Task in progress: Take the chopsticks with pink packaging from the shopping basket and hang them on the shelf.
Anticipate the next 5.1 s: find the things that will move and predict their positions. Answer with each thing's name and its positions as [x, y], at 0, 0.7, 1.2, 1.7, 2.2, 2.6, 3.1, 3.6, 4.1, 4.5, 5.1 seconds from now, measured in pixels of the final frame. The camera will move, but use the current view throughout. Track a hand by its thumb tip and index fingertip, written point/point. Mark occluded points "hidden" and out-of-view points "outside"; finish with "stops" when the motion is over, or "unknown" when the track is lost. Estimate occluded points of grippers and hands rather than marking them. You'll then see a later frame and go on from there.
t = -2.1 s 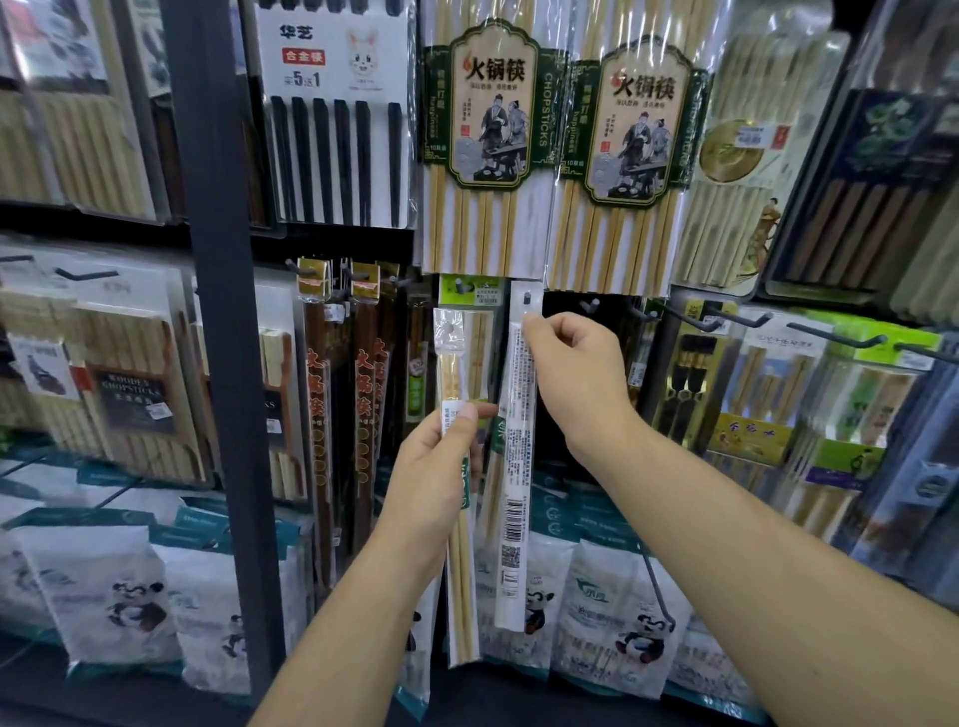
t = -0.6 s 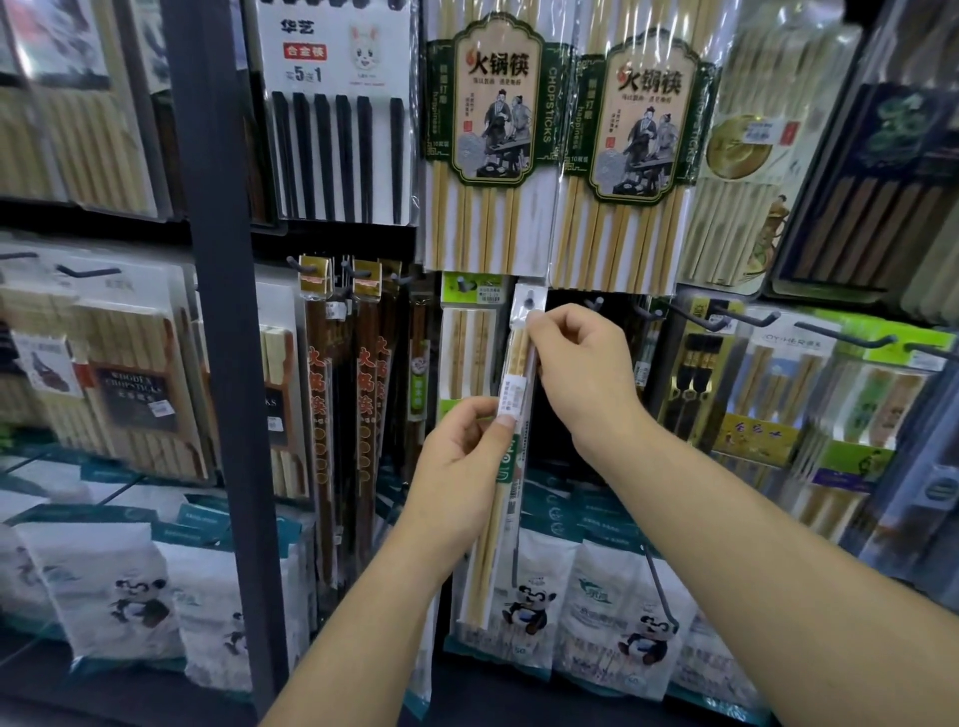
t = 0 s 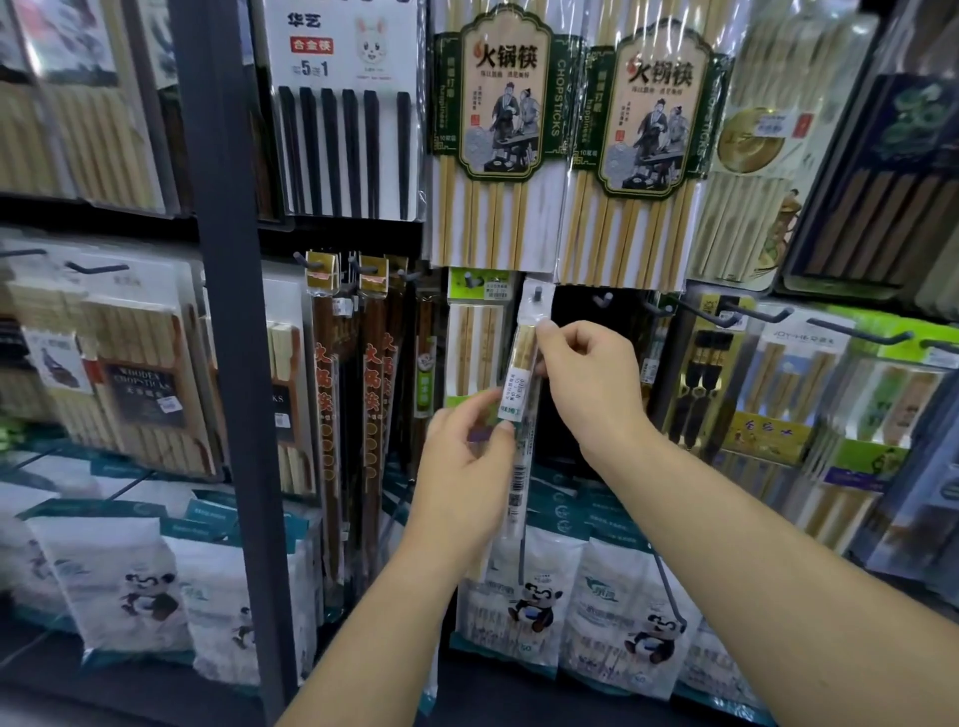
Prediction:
chopstick pack with dark green label: [509, 427] [526, 417] [524, 399] [521, 398] hidden hidden hidden hidden hidden hidden hidden
left hand: [504, 416]/[507, 383] [535, 333]/[540, 323] [530, 334]/[542, 335] [491, 486]/[482, 458] outside outside outside outside outside outside outside
right hand: [547, 318]/[543, 364] [544, 353]/[548, 332] [543, 350]/[543, 330] [549, 515]/[545, 491] outside outside outside outside outside outside outside

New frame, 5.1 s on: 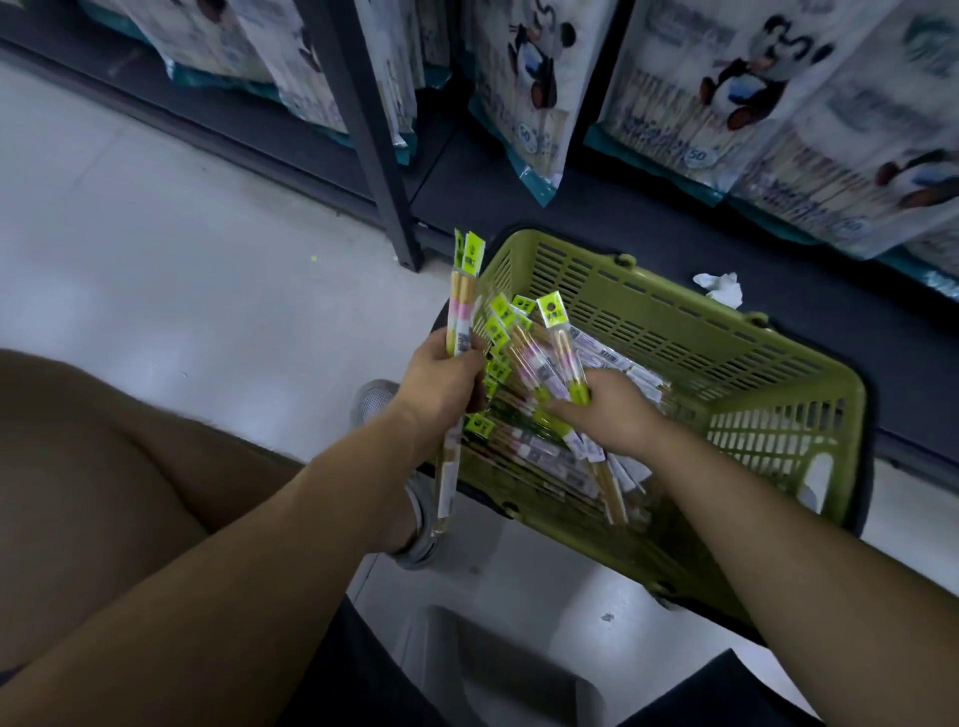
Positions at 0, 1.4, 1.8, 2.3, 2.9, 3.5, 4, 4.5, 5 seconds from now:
bunch of pink chopstick packs: [457, 375] [453, 372] [453, 372] [452, 372] [453, 371] [472, 384] [592, 366] outside hidden
left hand: [476, 360]/[479, 349] [474, 326]/[466, 331] [471, 323]/[466, 329] [475, 322]/[467, 326] [472, 322]/[465, 326] [496, 329]/[492, 331] [637, 254]/[668, 284] outside unknown
right hand: [545, 404]/[585, 412] [554, 427]/[569, 387] [560, 432]/[564, 413] [558, 435]/[566, 422] [564, 422]/[570, 404] [527, 365]/[532, 383] [621, 295]/[629, 325] unknown

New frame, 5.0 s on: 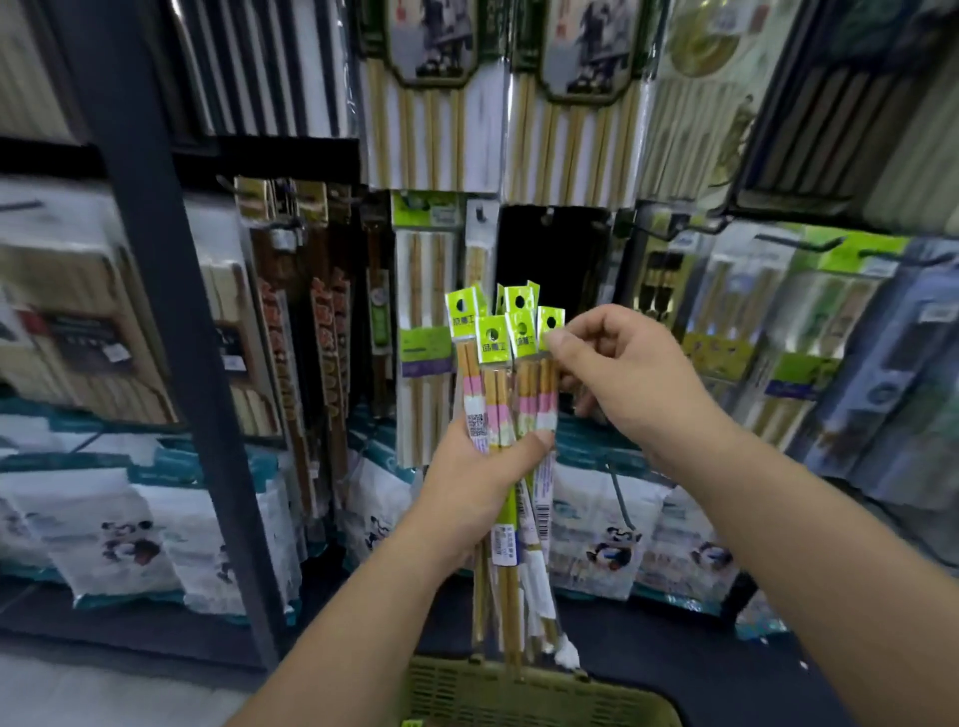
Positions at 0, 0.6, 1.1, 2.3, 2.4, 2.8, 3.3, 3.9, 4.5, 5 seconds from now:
bunch of pink chopstick packs: [509, 472] [496, 438] [466, 449] [479, 461] [475, 461] [462, 455] [462, 454] [467, 459] [449, 460] [454, 460]
pink chopstick pack with green tag: [545, 465] [539, 416] [539, 364] [533, 296] [533, 296] [533, 296] hidden hidden hidden hidden
pink chopstick pack with green tag: hidden hidden hidden [506, 444] [509, 444] [536, 372] [523, 352] [537, 348] hidden hidden
pink chopstick pack with green tag: hidden hidden hidden hidden hidden hidden hidden [488, 422] [537, 367] [537, 383]
left hand: [551, 425]/[541, 399] [535, 395]/[520, 365] [501, 395]/[487, 376] [519, 415]/[508, 392] [515, 404]/[503, 384] [486, 400]/[482, 399] [487, 397]/[483, 401] [501, 404]/[490, 384] [468, 397]/[463, 403] [476, 406]/[476, 409]
right hand: [550, 333]/[562, 344] [550, 304]/[542, 334] [561, 230]/[542, 264] [497, 327]/[498, 350] [502, 322]/[500, 347] [560, 226]/[542, 259] [559, 239]/[558, 280] [470, 321]/[487, 327] [560, 229]/[540, 259] [557, 246]/[546, 282]

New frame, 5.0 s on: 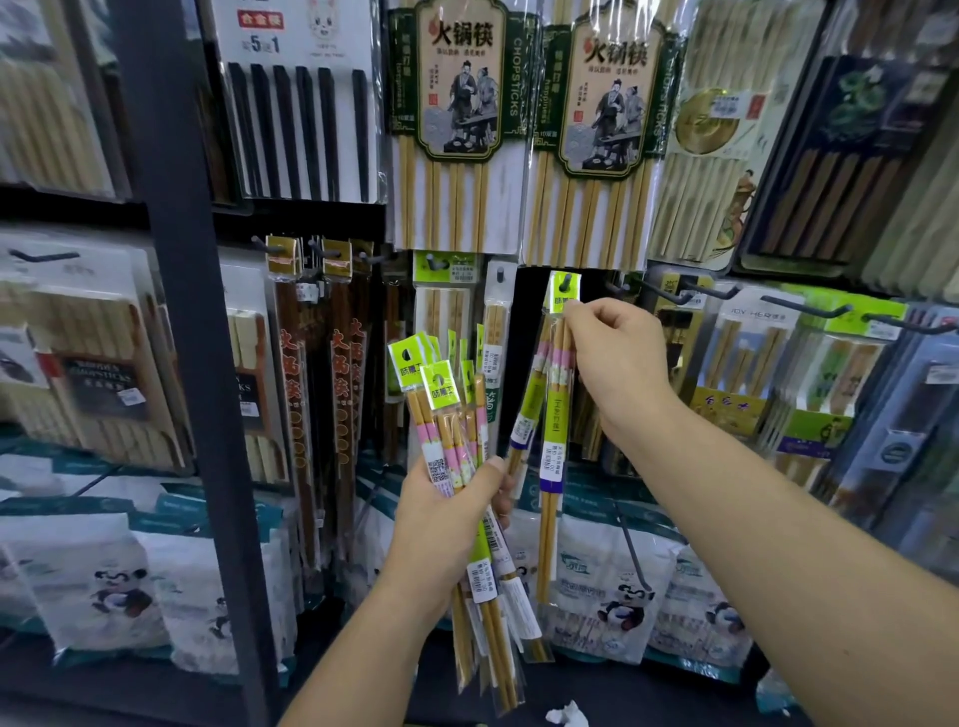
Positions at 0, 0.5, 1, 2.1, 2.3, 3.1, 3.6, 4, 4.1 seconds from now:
pink chopstick pack with green tag: [554, 439] [538, 405] hidden hidden hidden hidden hidden hidden hidden
pink chopstick pack with green tag: hidden [502, 472] [538, 412] [544, 380] [544, 380] [544, 380] hidden hidden hidden
pink chopstick pack with green tag: hidden hidden hidden [506, 503] [524, 475] [562, 437] [545, 409] stops
pink chopstick pack with green tag: hidden hidden hidden hidden hidden hidden [494, 487] [503, 478] [521, 451]
left hand: [493, 461]/[493, 465] [506, 462]/[507, 444] [486, 461]/[486, 460] [508, 455]/[505, 438] [498, 450]/[496, 444] [489, 461]/[482, 463] [506, 464]/[495, 459] [515, 461]/[503, 458] [505, 457]/[486, 471]
right hand: [573, 306]/[562, 340] [506, 368]/[501, 379] [576, 293]/[563, 306] [478, 387]/[501, 421] [512, 358]/[512, 396] [575, 300]/[580, 342] [537, 347]/[539, 377] [495, 389]/[494, 398] [519, 363]/[514, 375]

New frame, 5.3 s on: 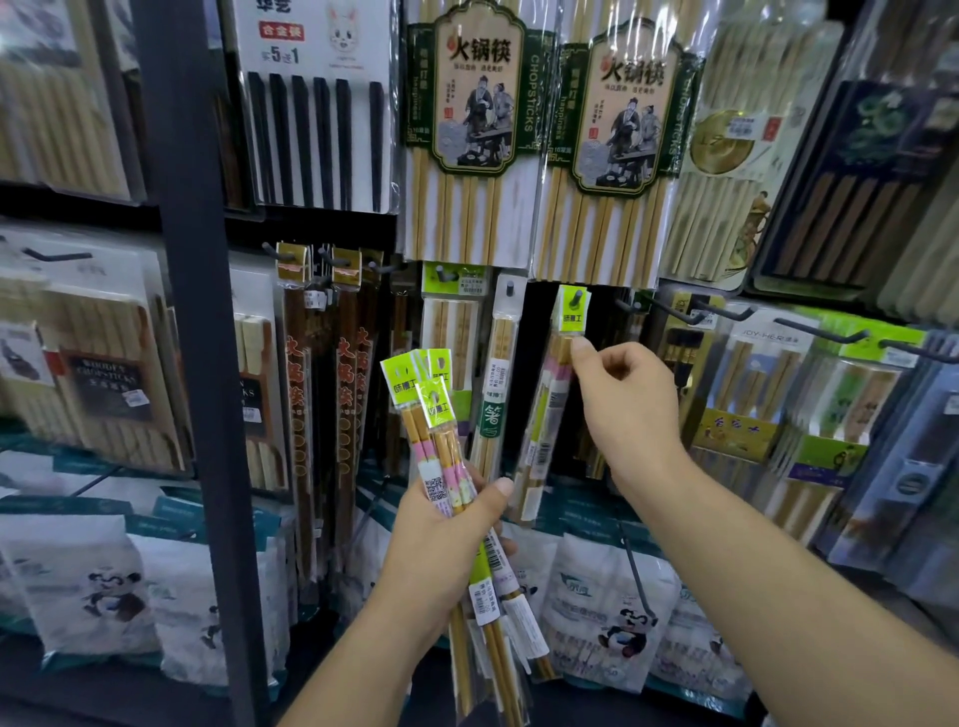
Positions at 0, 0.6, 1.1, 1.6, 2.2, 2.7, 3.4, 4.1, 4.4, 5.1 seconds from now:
bunch of pink chopstick packs: [468, 532] [471, 528] [471, 521] [475, 521] [475, 511] [483, 495] [477, 488] [480, 487] [479, 494] [474, 498]
pink chopstick pack with green tag: hidden [482, 552] [524, 501] [564, 473] [571, 426] [550, 404] [550, 404] hidden hidden hidden
pink chopstick pack with green tag: hidden hidden [491, 510] [494, 514] [492, 499] [516, 478] [574, 455] [564, 444] [556, 423] hidden
left hand: [508, 483]/[483, 496] [529, 488]/[516, 443] [488, 464]/[494, 450] [485, 463]/[497, 468] [488, 458]/[495, 458] [513, 438]/[520, 424] [509, 426]/[510, 442] [514, 430]/[519, 443] [505, 430]/[499, 438] [493, 434]/[506, 448]
right hand: [582, 335]/[581, 372] [456, 440]/[478, 455] [551, 359]/[527, 387] [585, 314]/[570, 352] [590, 325]/[593, 367] [507, 382]/[504, 402] [585, 319]/[580, 368] [571, 333]/[576, 396] [577, 359]/[589, 377] [559, 343]/[554, 359]

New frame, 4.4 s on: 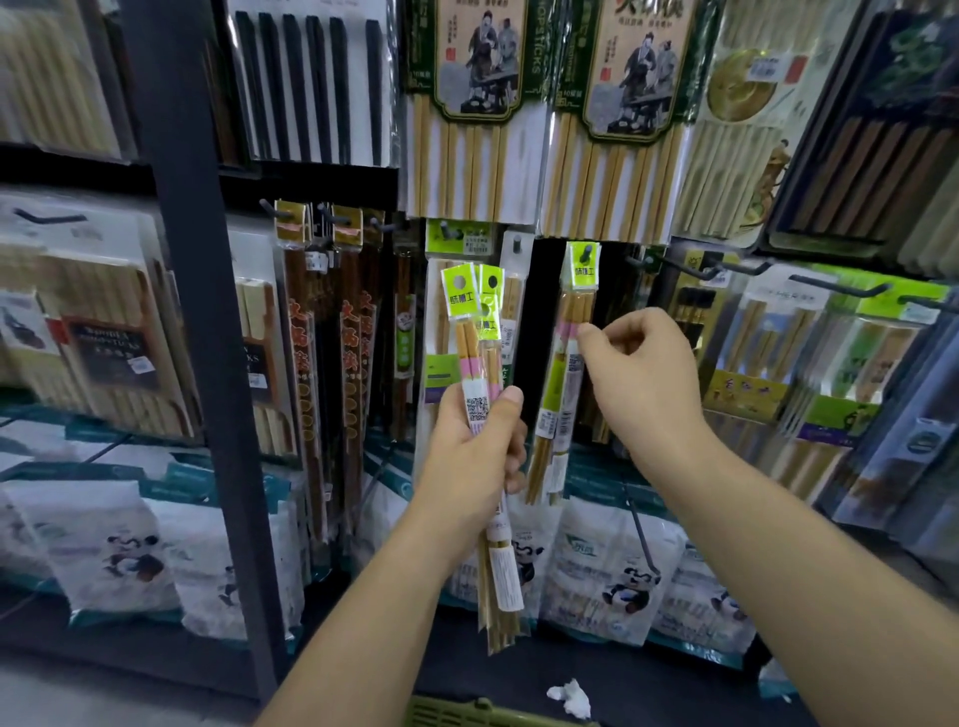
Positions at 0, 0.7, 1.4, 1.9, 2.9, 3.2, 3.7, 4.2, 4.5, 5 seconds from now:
pink chopstick pack with green tag: hidden [554, 401] [582, 422] [555, 394] hidden hidden hidden hidden hidden hidden
pink chopstick pack with green tag: hidden hidden hidden [513, 481] [570, 414] [562, 385] [562, 385] [562, 385] hidden hidden
pink chopstick pack with green tag: hidden hidden hidden hidden [494, 456] [509, 447] [529, 441] [584, 417] [577, 410] [558, 377]
left hand: [512, 390]/[506, 398] [500, 394]/[514, 409] [508, 396]/[511, 401] [531, 402]/[531, 412] [489, 402]/[496, 411] [505, 402]/[518, 405] [517, 409]/[538, 405] [507, 415]/[526, 405] stops
right hand: [585, 317]/[598, 336] [568, 300]/[563, 316] [588, 289]/[576, 333] [526, 342]/[528, 364] [599, 272]/[591, 325] [599, 305]/[595, 325] [550, 317]/[535, 348] [600, 272]/[605, 327] [589, 274]/[599, 337] [581, 276]/[591, 332]

